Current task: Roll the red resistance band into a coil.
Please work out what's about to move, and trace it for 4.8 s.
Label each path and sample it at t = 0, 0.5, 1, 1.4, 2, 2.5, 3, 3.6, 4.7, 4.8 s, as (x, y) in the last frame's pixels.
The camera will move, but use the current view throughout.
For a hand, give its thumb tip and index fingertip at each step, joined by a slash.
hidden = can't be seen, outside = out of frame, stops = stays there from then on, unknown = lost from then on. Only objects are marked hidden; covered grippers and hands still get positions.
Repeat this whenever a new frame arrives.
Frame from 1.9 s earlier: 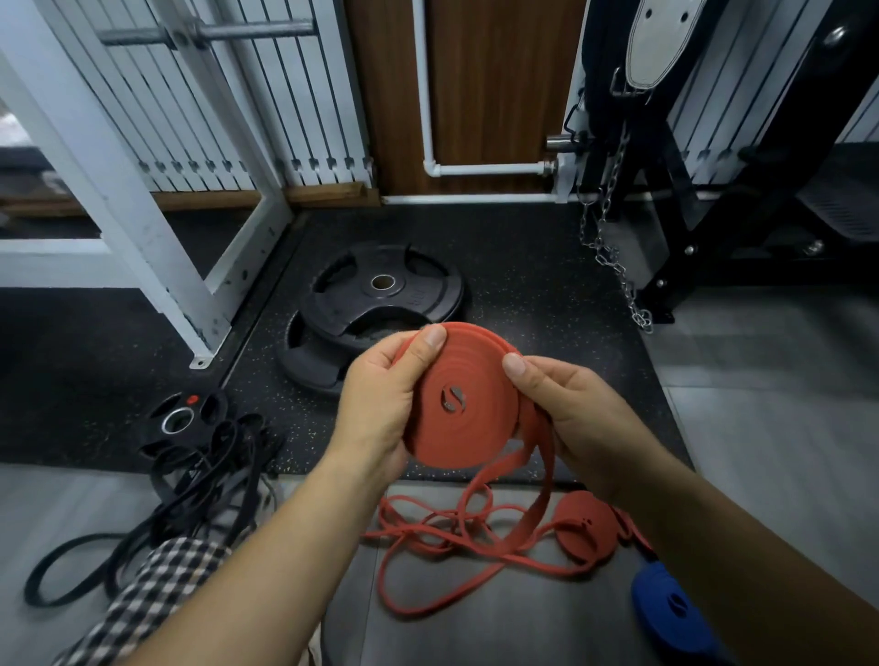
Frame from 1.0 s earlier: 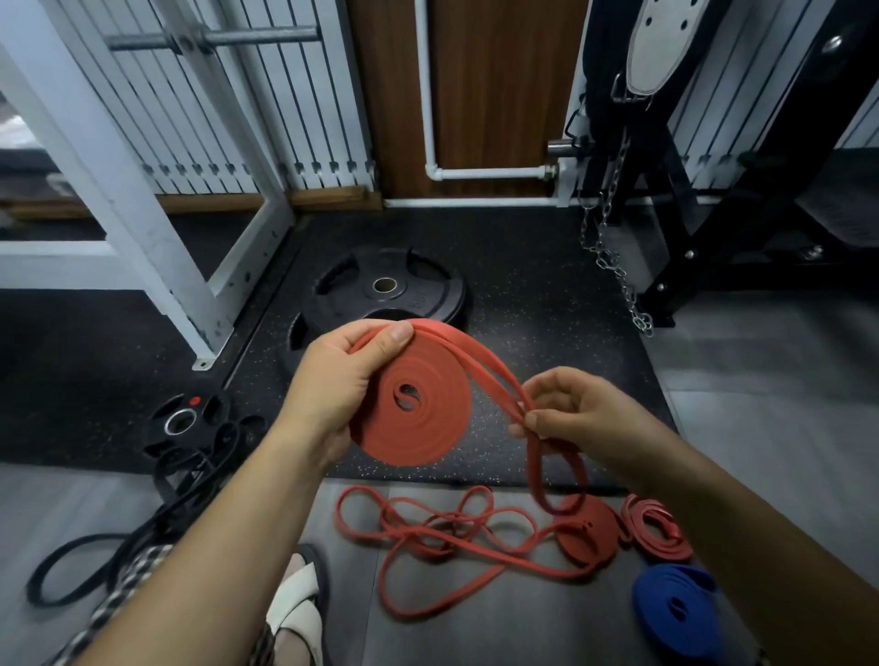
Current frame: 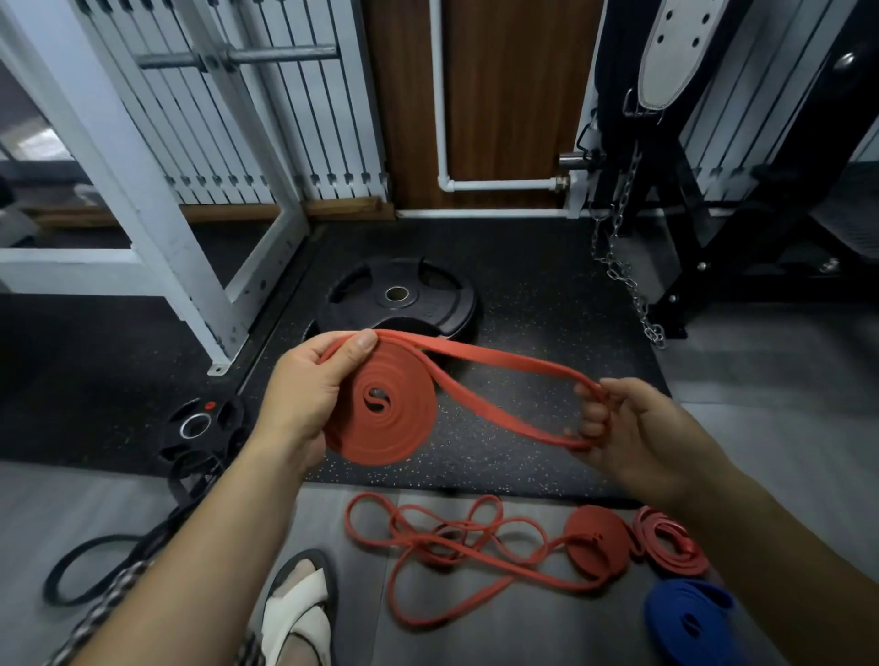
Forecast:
red resistance band: (380, 401) (422, 398) (439, 415) (447, 439) (354, 387) (373, 382) (405, 396) (361, 397) (459, 444) (466, 445)
left hand: (377, 332)/(381, 334) (431, 330)/(432, 331) (475, 367)/(471, 359) (494, 401)/(490, 390) (355, 318)/(355, 318) (380, 315)/(380, 310) (416, 332)/(420, 319) (363, 333)/(370, 332) (501, 397)/(503, 387) (515, 401)/(506, 384)
right hand: (586, 377)/(574, 391) (561, 462)/(550, 464) (584, 359)/(636, 275) (491, 400)/(487, 380) (552, 403)/(556, 390) (512, 408)/(511, 398) (505, 438)/(520, 433) (579, 366)/(576, 366) (498, 410)/(493, 400) (506, 404)/(498, 397)

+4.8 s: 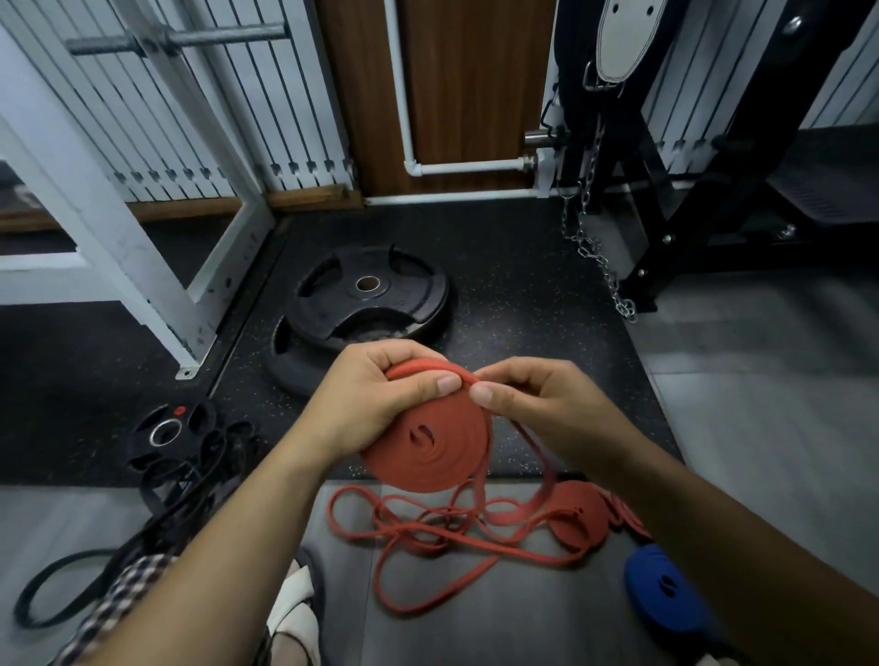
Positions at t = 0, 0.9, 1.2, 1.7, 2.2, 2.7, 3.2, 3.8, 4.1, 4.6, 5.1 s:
red resistance band: (426, 435) (466, 395) (461, 378) (483, 375) (484, 450) (471, 436) (482, 402) (495, 400) (493, 433) (538, 585) (583, 629)
left hand: (472, 387)/(463, 370) (446, 326)/(451, 327) (421, 321)/(428, 325) (440, 312)/(447, 329) (504, 387)/(496, 392) (478, 366)/(475, 378) (453, 342)/(462, 350) (452, 353)/(467, 361) (449, 382)/(462, 392) (494, 554)/(507, 557) (540, 633)/(555, 628)
right hand: (465, 391)/(457, 384) (511, 366)/(483, 383) (509, 376)/(478, 384) (520, 362)/(496, 363) (505, 403)/(492, 399) (517, 384)/(512, 399) (527, 370)/(506, 347) (538, 372)/(542, 360) (530, 431)/(537, 395) (560, 598)/(549, 572) (615, 629)/(604, 608)

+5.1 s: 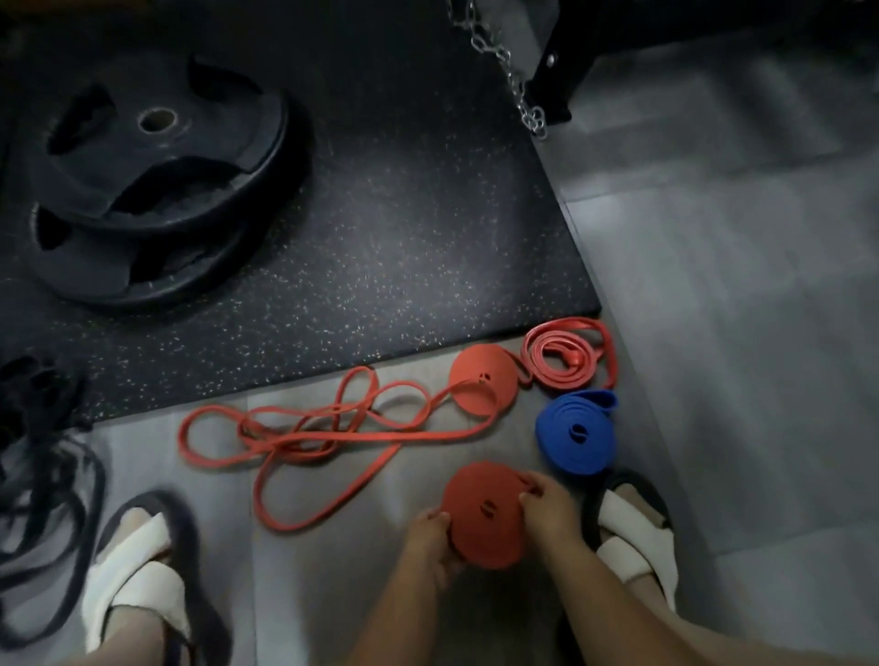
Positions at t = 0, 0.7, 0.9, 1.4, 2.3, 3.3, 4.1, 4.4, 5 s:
red resistance band: (488, 512) (487, 482) (483, 477) (482, 466) (476, 458) (486, 460) stops
red resistance band: (323, 437) (323, 437) (323, 437) (323, 437) (323, 437) (342, 423) hidden hidden outside
left hand: (445, 521)/(461, 513) (457, 490)/(451, 470) (459, 482)/(452, 460) (464, 471)/(442, 448) (437, 452)/(415, 428) (350, 430)/(334, 424) unknown
right hand: (525, 496)/(513, 475) (517, 462)/(519, 441) (514, 458)/(516, 436) (512, 450)/(517, 428) (498, 437)/(509, 392) (404, 436)/(398, 402) outside unknown

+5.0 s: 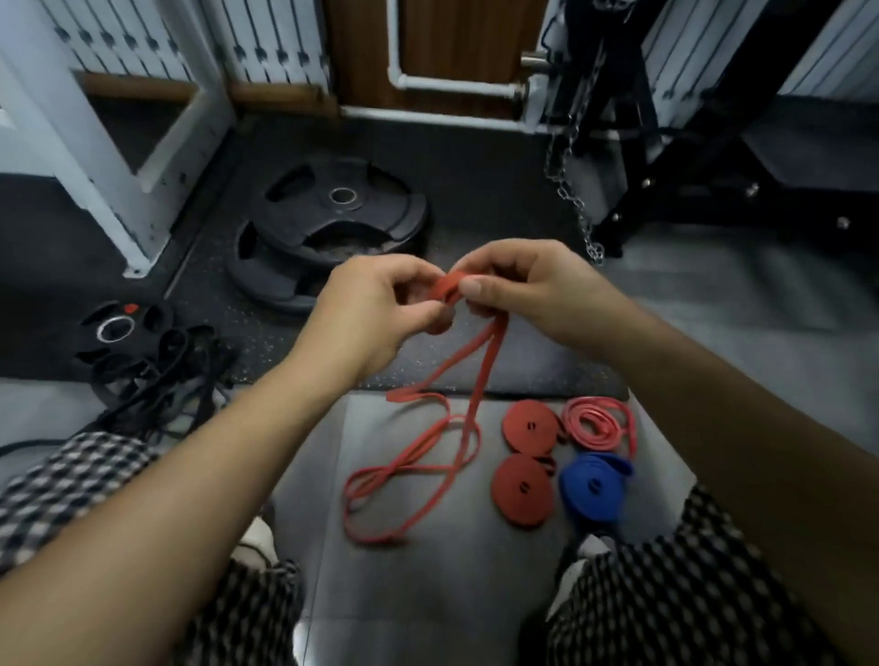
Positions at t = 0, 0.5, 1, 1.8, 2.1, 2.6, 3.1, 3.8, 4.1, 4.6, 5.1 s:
red resistance band: (449, 291) (419, 272) (377, 258) (384, 246) (387, 242) (382, 238) (388, 250) (407, 262) (407, 239) (407, 272) (404, 244)
left hand: (452, 310)/(461, 290) (424, 290)/(427, 269) (369, 259)/(380, 242) (369, 243)/(379, 230) (361, 239)/(375, 222) (366, 242)/(375, 225) (384, 260)/(385, 238) (400, 278)/(402, 255) (398, 250)/(401, 231) (397, 277)/(411, 243) (404, 258)/(405, 235)
right hand: (455, 286)/(444, 281) (419, 263)/(417, 241) (382, 255)/(370, 239) (395, 247)/(374, 239) (385, 259)/(373, 247) (390, 256)/(375, 241) (387, 257)/(376, 237) (404, 261)/(389, 245) (404, 241)/(393, 222) (409, 281)/(408, 276) (409, 246)/(398, 236)

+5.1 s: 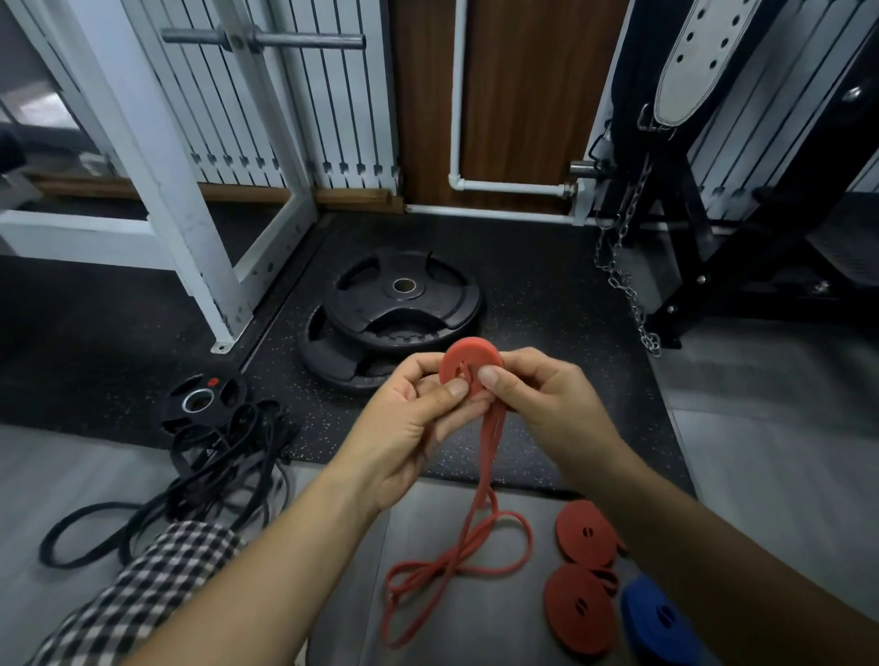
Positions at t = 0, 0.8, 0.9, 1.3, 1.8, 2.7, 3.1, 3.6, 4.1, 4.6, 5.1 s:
red resistance band: (470, 365) (476, 380) (475, 392) (471, 355) (476, 388) (462, 367) (472, 391) (456, 363) (466, 383) (470, 416) (464, 373)
left hand: (471, 383)/(472, 361) (473, 393)/(474, 360) (466, 398)/(477, 364) (458, 369)/(463, 352) (467, 392)/(478, 363) (453, 372)/(456, 346) (458, 395)/(462, 341) (442, 369)/(441, 355) (451, 376)/(454, 357) (460, 404)/(473, 379) (444, 372)/(451, 357)
right hand: (474, 370)/(465, 362) (486, 383)/(478, 378) (480, 394)/(478, 391) (482, 370)/(469, 359) (481, 385)/(473, 372) (477, 381)/(475, 368) (480, 394)/(481, 393) (475, 378)/(471, 366) (484, 381)/(482, 367) (478, 404)/(478, 395) (489, 368)/(482, 365)

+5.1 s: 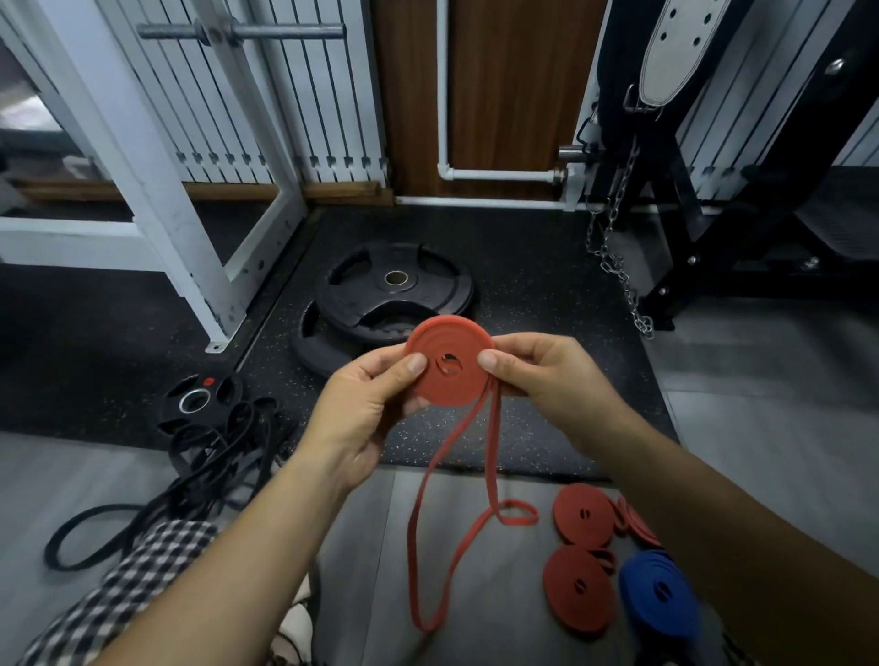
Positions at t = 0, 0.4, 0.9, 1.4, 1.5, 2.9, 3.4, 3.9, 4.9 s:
red resistance band: (449, 361) (458, 394) (457, 379) (444, 369) (444, 368) (437, 358) (450, 401) (448, 376) (462, 370)
left hand: (428, 360)/(435, 345) (448, 387)/(455, 359) (445, 376)/(444, 349) (432, 341)/(433, 326) (429, 344)/(433, 329) (409, 307)/(420, 310) (464, 363)/(466, 340) (421, 332)/(427, 331) (449, 342)/(445, 326)
right hand: (473, 355)/(466, 352) (474, 381)/(470, 380) (481, 375)/(473, 367) (462, 369)/(460, 353) (461, 367)/(459, 356) (460, 367)/(455, 357) (463, 377)/(457, 376) (469, 356)/(463, 347) (480, 361)/(475, 354)

